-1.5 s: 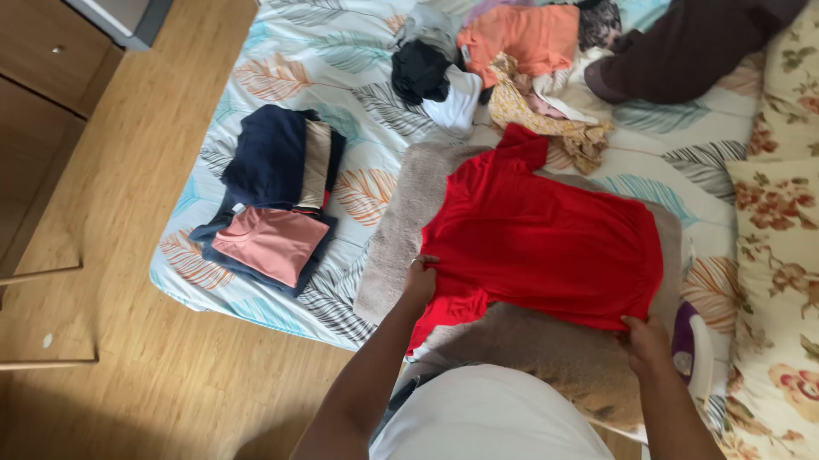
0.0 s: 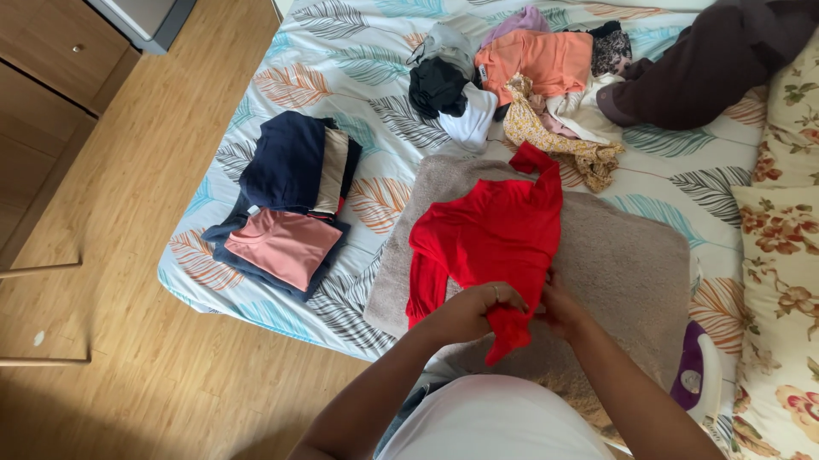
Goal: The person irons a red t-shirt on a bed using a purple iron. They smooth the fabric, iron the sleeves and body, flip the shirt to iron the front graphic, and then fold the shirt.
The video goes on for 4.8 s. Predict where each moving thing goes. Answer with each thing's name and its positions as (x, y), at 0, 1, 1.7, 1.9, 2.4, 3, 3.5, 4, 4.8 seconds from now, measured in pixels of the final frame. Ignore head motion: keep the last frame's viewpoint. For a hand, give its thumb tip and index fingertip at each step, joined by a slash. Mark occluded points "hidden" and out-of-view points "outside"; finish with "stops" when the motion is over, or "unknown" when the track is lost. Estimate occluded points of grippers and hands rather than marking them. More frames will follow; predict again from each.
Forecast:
red long-sleeved shirt: (496, 240) (477, 261) (490, 242) (548, 154) (650, 132) (566, 251) (556, 256) (588, 226) (572, 218)
left hand: (494, 326)/(521, 312) (490, 274)/(487, 259) (424, 194)/(427, 194) (452, 97)/(458, 99) (523, 107)/(517, 100) (493, 252)/(496, 270) (483, 249)/(478, 254) (448, 210)/(452, 213) (459, 196)/(455, 193)
right hand: (537, 271)/(537, 262) (539, 259)/(500, 274) (598, 242)/(585, 235) (706, 137)/(682, 124) (783, 188)/(782, 157) (636, 305)/(647, 305) (634, 287)/(649, 295) (714, 269)/(731, 249) (680, 259)/(696, 233)

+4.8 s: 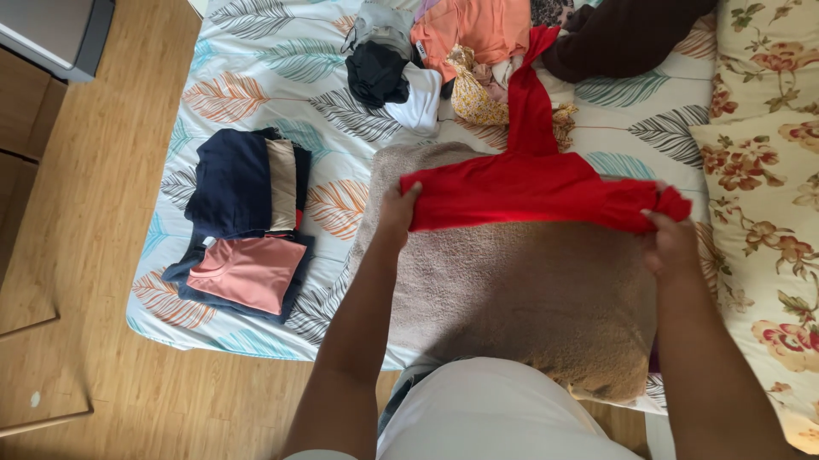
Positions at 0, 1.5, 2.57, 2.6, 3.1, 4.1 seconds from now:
red long-sleeved shirt: (535, 189) (522, 226) (491, 220) (491, 220) (483, 219) (488, 212)
purple and white iron: (654, 355) (681, 334) (384, 254) (387, 251) (455, 275) (419, 260)
left hand: (416, 185)/(413, 182) (409, 258)/(402, 259) (403, 257)/(401, 255) (402, 257)/(400, 255) (393, 255)/(392, 253) (396, 257)/(403, 254)
right hand: (647, 213)/(661, 184) (689, 349)/(712, 344) (466, 255)/(481, 247) (471, 252)/(486, 242) (532, 286)/(540, 279) (502, 267)/(512, 267)

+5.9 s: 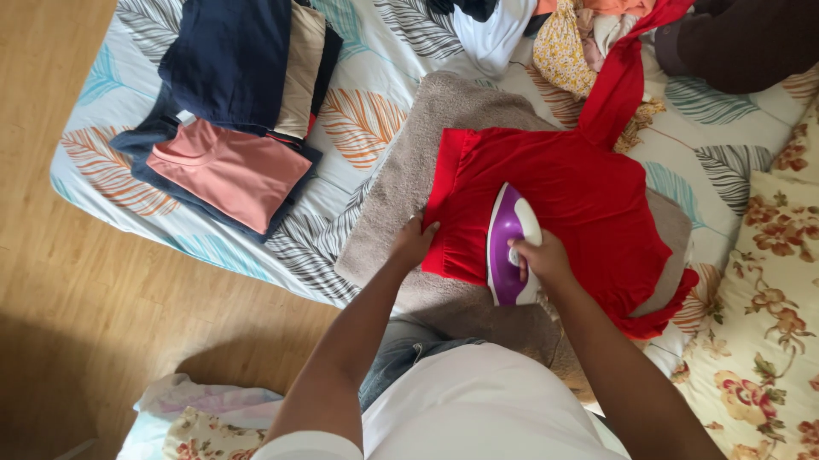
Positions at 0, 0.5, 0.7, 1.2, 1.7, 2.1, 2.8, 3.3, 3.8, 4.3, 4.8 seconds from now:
red long-sleeved shirt: (550, 204) (554, 213) (551, 218) (543, 228) (544, 226) (546, 231) (539, 227) (539, 218) (547, 221) stops
purple and white iron: (514, 244) (498, 265) (512, 260) (644, 293) (663, 316) (673, 300) (639, 300) (595, 300) (560, 319) (548, 282) (515, 275)
left hand: (439, 222)/(426, 220) (431, 227)/(423, 229) (427, 230)/(417, 230) (426, 232)/(413, 227) (427, 231)/(412, 225) (428, 234)/(415, 230) (425, 232)/(411, 228) (423, 229)/(412, 224) (427, 230)/(417, 229) stops
right hand: (514, 245)/(518, 244) (487, 260)/(490, 251) (496, 251)/(501, 243) (619, 273)/(630, 277) (631, 302)/(633, 311) (640, 274)/(641, 282) (621, 271)/(625, 276) (587, 264)/(593, 274) (539, 295)/(546, 298) (518, 263)/(527, 256) (487, 262)/(491, 249)

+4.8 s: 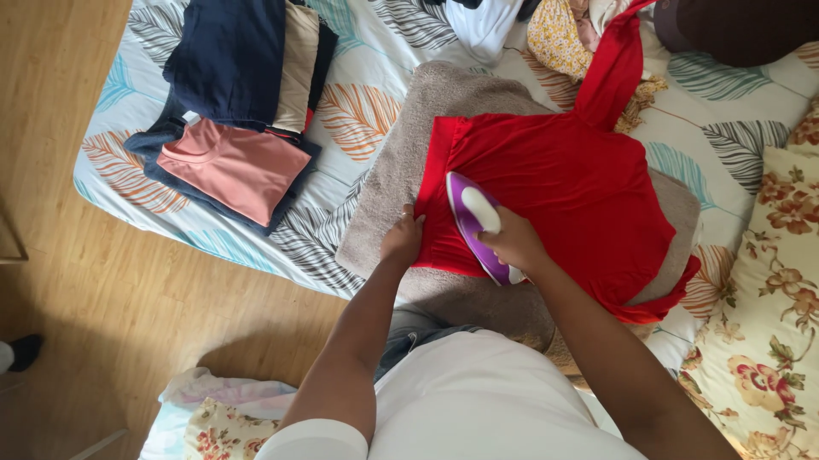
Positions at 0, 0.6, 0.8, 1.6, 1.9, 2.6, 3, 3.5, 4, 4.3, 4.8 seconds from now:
red long-sleeved shirt: (545, 194) (549, 209) (547, 211) (555, 215) (572, 214) (588, 211) (667, 141) (522, 153) stops
purple and white iron: (482, 229) (544, 267) (617, 292) (708, 380) (725, 365) (727, 395) stops
left hand: (422, 216)/(412, 215) (418, 218)/(413, 217) (421, 218)/(413, 217) (449, 231)/(426, 217) (468, 258)/(452, 266) (515, 182)/(515, 190) (491, 49)/(521, 60) (409, 199)/(400, 195) (530, 257)/(518, 256) (544, 268)/(532, 260) (555, 282)/(542, 275)
right hand: (481, 237)/(486, 225) (512, 268)/(529, 258) (581, 286)/(594, 281) (666, 359)/(672, 358) (672, 345)/(704, 355) (650, 323)/(656, 305) outside (574, 310)/(584, 301) (543, 304)/(532, 312) (522, 309)/(521, 314) (567, 275)/(558, 264)

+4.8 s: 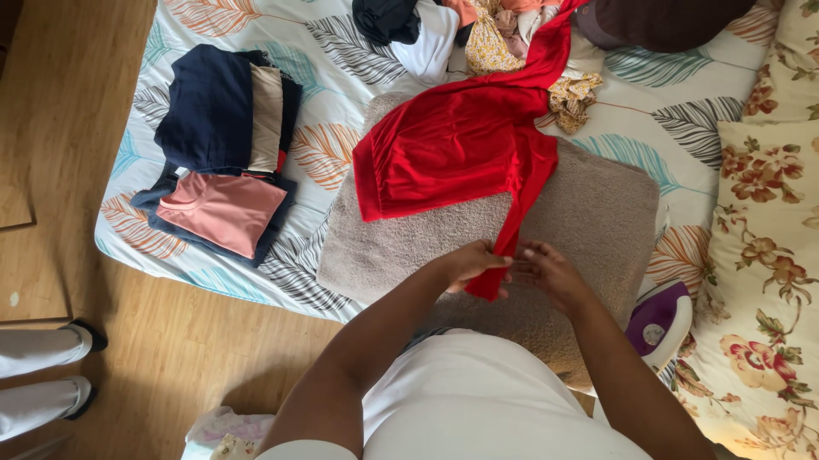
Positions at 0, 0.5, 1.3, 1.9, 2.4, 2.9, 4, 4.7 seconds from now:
left hand: (510, 259)/(504, 257) (504, 274)/(496, 281) (491, 254)/(488, 259) (486, 249)/(484, 251) (498, 255)/(496, 259) (493, 244)/(491, 249) (531, 288)/(529, 284) (506, 237)/(505, 239)
right hand: (526, 252)/(519, 245) (502, 261)/(506, 266) (505, 262)/(505, 264) (520, 260)/(522, 263) (512, 258)/(513, 262) (530, 255)/(533, 259) (551, 249)/(533, 248) (534, 267)/(528, 241)

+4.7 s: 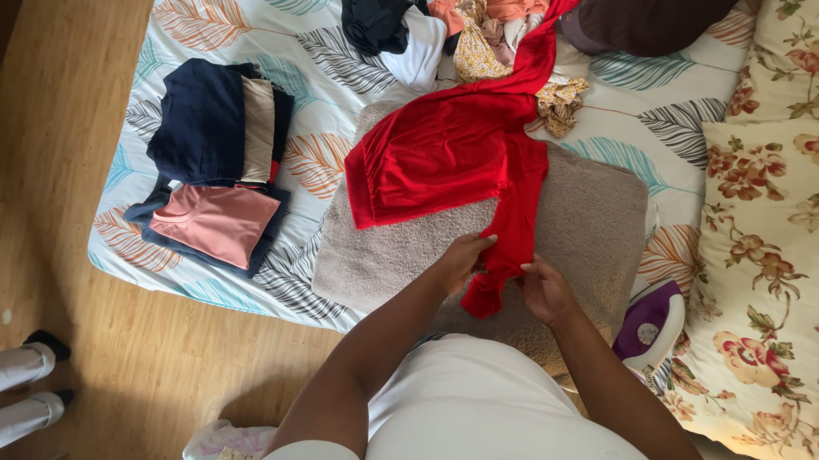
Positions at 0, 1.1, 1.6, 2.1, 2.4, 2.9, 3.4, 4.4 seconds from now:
red long-sleeved shirt: (454, 153) (455, 149) (463, 160) (461, 170) (464, 168) (460, 167) (457, 164) (479, 183)
left hand: (494, 238)/(494, 240) (493, 273)/(492, 258) (462, 303)/(460, 282) (415, 315)/(417, 303) (469, 263)/(473, 258) (496, 255)/(489, 250) (478, 247)/(472, 245) (509, 282)/(501, 283)
right hand: (523, 267)/(516, 241) (519, 250)/(513, 258) (537, 222)/(542, 225) (523, 258)/(534, 261) (524, 253)/(542, 232) (524, 261)/(527, 220) (525, 262)/(532, 222) (526, 299)/(538, 299)

